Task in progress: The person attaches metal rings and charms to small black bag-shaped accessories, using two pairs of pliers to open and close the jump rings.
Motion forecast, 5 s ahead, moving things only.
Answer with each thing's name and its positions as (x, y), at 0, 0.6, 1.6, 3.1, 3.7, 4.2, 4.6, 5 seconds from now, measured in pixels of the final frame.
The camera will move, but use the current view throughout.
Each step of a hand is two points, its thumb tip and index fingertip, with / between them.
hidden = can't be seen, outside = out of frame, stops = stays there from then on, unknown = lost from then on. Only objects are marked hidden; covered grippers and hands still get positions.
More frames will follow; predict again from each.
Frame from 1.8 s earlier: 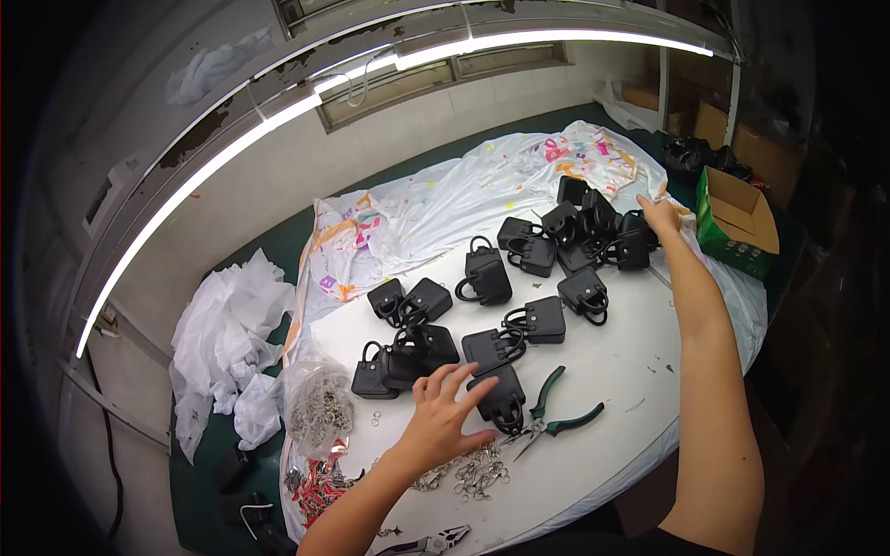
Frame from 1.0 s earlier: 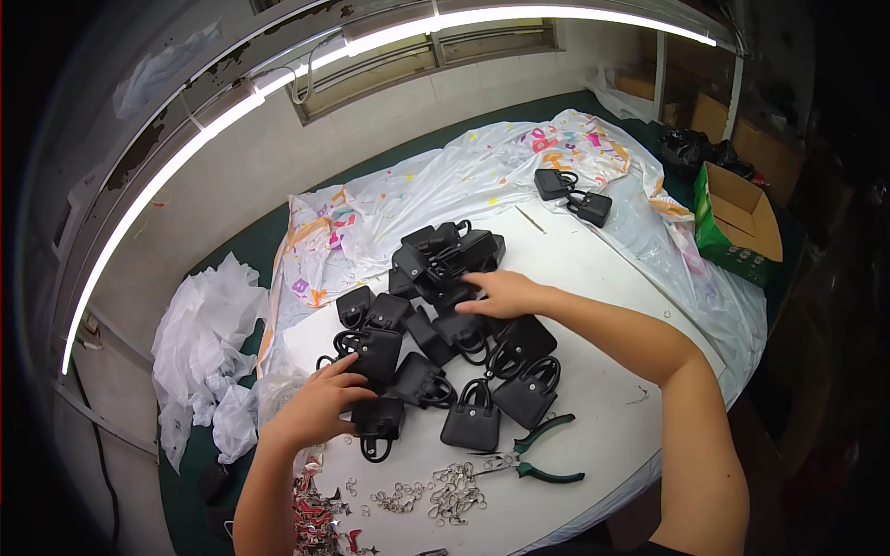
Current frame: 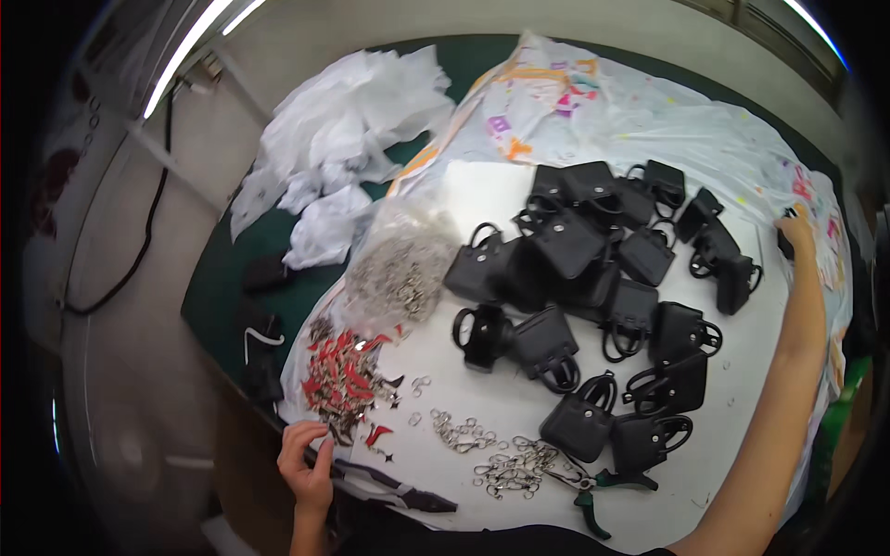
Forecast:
pair of black mini handbags: (787, 236) hidden (575, 342) hidden hidden hidden hidden hidden
silver clasp with chain: hidden hidden hidden (541, 439) (523, 439) (497, 460) (494, 461) (491, 468)
small silver jump ring: hidden hidden hidden (580, 439) (565, 442) (507, 469) (503, 471) (500, 473)
left hand: (330, 445)/(323, 435) (383, 423)/(370, 420) (393, 470)/(384, 459) (539, 438)/(534, 424) (512, 446)/(517, 435) (491, 463)/(501, 454) (485, 466)/(493, 453) (482, 472)/(489, 458)

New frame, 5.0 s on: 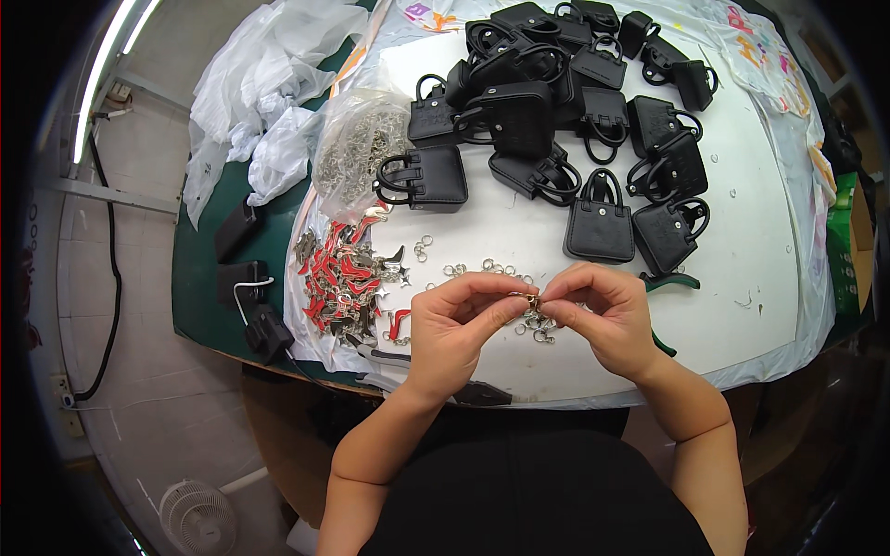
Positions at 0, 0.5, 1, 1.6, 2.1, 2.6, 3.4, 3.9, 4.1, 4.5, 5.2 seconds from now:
black mini handbag: (432, 178) (432, 178) (432, 178) (493, 300) (592, 238) (560, 277) (520, 299) (512, 345) (510, 338) (513, 342) (486, 365)
grey-handled pliers: (466, 392) (466, 392) (466, 392) (466, 392) (466, 392) (466, 392) (466, 392) (466, 392) (459, 384) (451, 390) (432, 384)
silver clasp with chain: (526, 297) (561, 292) (571, 283) (558, 319) (628, 288) (589, 303) hidden hidden hidden hidden hidden
small silver jump ring: (538, 300) (559, 288) (575, 270) (561, 319) (631, 285) (590, 297) hidden hidden hidden hidden (506, 393)
left hand: (518, 306)/(520, 286) (437, 369)/(434, 356) (423, 228)/(409, 225) (469, 275)/(465, 272) (589, 266)/(567, 171) (579, 314)/(544, 250) (553, 344)/(513, 309) (471, 388)/(448, 361) (444, 406)/(429, 379) (432, 411)/(414, 393) (389, 413)/(370, 391)
right hand: (546, 310)/(542, 300) (565, 297)/(570, 290) (577, 280)/(582, 273) (564, 325)/(565, 317) (637, 285)/(636, 280) (598, 307)/(599, 297) (571, 310)/(577, 295) (552, 331)/(555, 323) (541, 342)/(546, 337) (539, 345)/(547, 341) (504, 392)/(520, 384)

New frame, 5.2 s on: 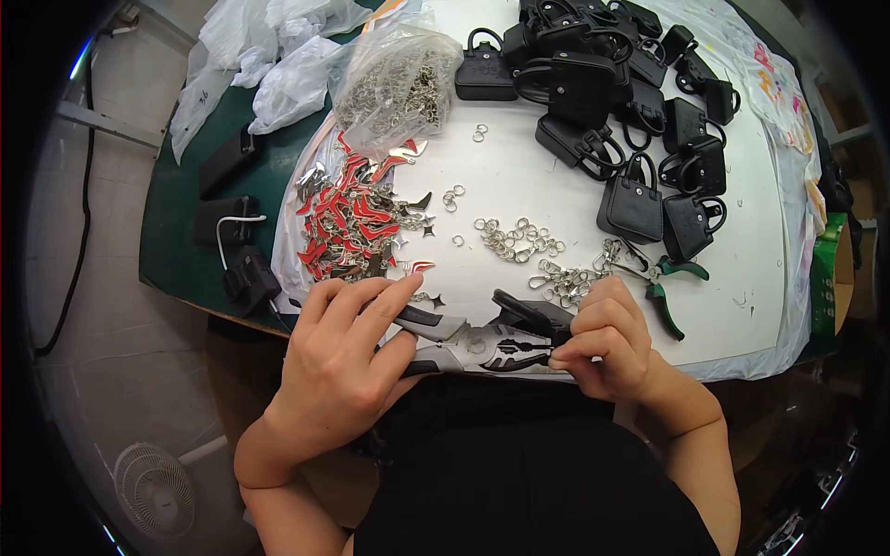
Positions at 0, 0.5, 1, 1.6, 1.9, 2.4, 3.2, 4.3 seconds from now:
black mini handbag: (531, 325) (498, 323) (486, 311) (493, 317) (498, 313) (499, 323) (562, 325) (505, 307)
grey-handled pliers: (459, 346) (417, 342) (408, 328) (407, 323) (418, 328) (412, 342) (425, 354) (455, 354)
green-handled pliers: (656, 278) (656, 280) (644, 330) (629, 294) (622, 333) (613, 339) (659, 327) hidden
silver clasp with chain: hidden (535, 331) (525, 318) (526, 313) (533, 320) (544, 327) (608, 312) hidden
small silver jump ring: (548, 357) (505, 343) (495, 323) (495, 319) (506, 326) (505, 339) hidden hidden
left hand: (402, 379)/(391, 350) (381, 357)/(364, 338) (367, 349)/(372, 305) (370, 344)/(375, 302) (378, 347)/(380, 303) (376, 354)/(375, 308) (422, 378)/(401, 337) (412, 290)/(415, 258)
right hand: (541, 357)/(564, 348) (651, 327)/(678, 264) (655, 368)/(658, 302) (647, 337)/(618, 316) (633, 355)/(632, 292) (627, 362)/(627, 298) (666, 351)/(670, 300) (476, 247)/(462, 238)

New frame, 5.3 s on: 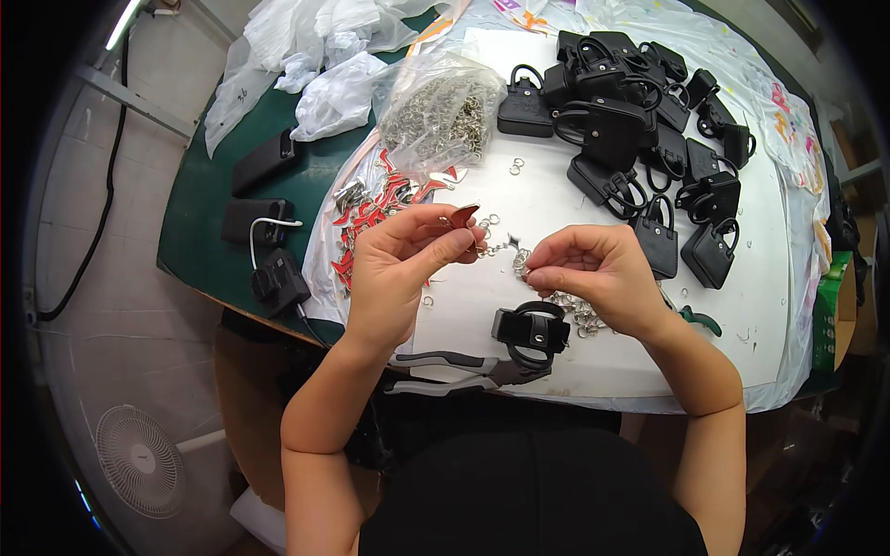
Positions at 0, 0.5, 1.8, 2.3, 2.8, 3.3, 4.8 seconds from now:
black mini handbag: (531, 331) (531, 331) (525, 303) (519, 344) (525, 344) (528, 344) (514, 304)
small silver jump ring: (526, 272) (515, 283) (545, 349) (539, 308) (537, 300) hidden (545, 322)
left hand: (462, 239)/(468, 217) (470, 246)/(476, 215) (489, 304)/(480, 272) (524, 322)/(522, 296) (520, 321)/(515, 299) (530, 328)/(526, 303) (525, 331)/(536, 323)
right hand: (532, 278)/(526, 266) (522, 283)/(515, 271) (552, 349)/(550, 341) (540, 322)/(543, 312) (538, 317)/(540, 301) (541, 315)/(538, 302) (548, 329)/(558, 321)

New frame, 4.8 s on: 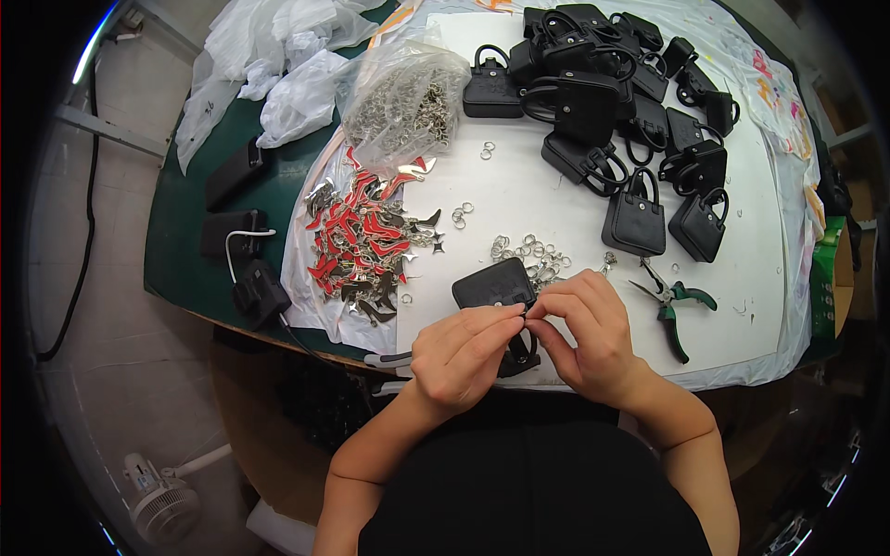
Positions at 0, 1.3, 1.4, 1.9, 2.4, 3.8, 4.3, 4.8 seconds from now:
black mini handbag: (495, 295) (546, 300) (546, 306) (523, 320) (532, 315) (484, 311) (490, 321) (542, 293)
grey-handled pliers: (391, 366) (425, 369) (427, 360) (456, 368) (465, 358) (411, 361) (421, 360) (436, 362)
green-handled pliers: (667, 299) (667, 299) (667, 299) (667, 299) (667, 299) (622, 362) (630, 355) (652, 335)
small silver jump ring: (526, 314) hidden hidden hidden hidden (515, 362) (525, 361) (559, 324)
left hand: (509, 322)/(517, 314) (413, 400)/(395, 381) (416, 393)/(386, 377) (433, 398)/(393, 374) (421, 380)/(407, 357) (422, 374)/(370, 322) (418, 372)/(378, 321) (443, 380)/(413, 343)
right hand: (532, 318)/(541, 310) (577, 337)/(587, 326) (574, 344)/(583, 332) (556, 369)/(566, 356) (561, 366)/(573, 344) (611, 404)/(621, 335) (619, 393)/(631, 320) (640, 375)/(649, 313)

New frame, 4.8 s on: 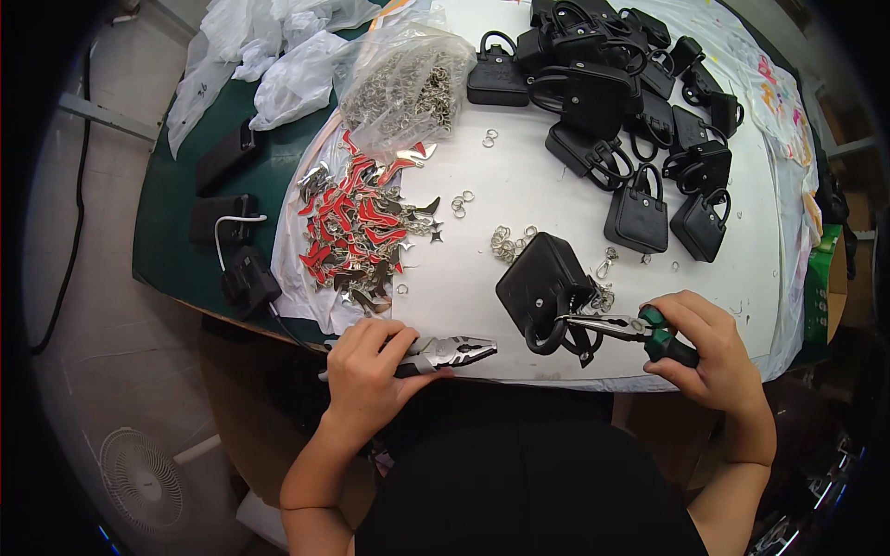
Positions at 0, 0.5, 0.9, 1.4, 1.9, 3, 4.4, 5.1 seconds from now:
black mini handbag: (544, 286) (508, 324) (520, 313) (460, 329) (276, 435) hidden hidden hidden
green-handled pliers: (649, 332) (642, 320) (666, 299) (685, 291) stops
red high-heel charm: (584, 347) (531, 326) (530, 360) hidden hidden hidden hidden hidden
small silver jump ring: (560, 318) (537, 324) (514, 329) hidden hidden hidden hidden hidden
small silver jump ring: hidden hidden hidden hidden (473, 196) (650, 229) (608, 265) (663, 229)
silver clasp with chain: hidden hidden hidden hidden hidden (592, 260) (587, 247) (652, 240)
left hand: (439, 372)/(409, 334) (503, 323)/(504, 296) (487, 340)/(477, 314) (484, 389)/(456, 373) (263, 433)/(257, 410) (588, 266)/(588, 251) (579, 257)/(590, 231) (625, 229)/(616, 204)
right hand: (640, 373)/(652, 311) (638, 350)/(649, 304) (637, 326)/(659, 281) (498, 367)/(501, 337) (487, 203)/(482, 195) (648, 238)/(651, 224) (609, 275)/(607, 261) (661, 240)/(666, 232)

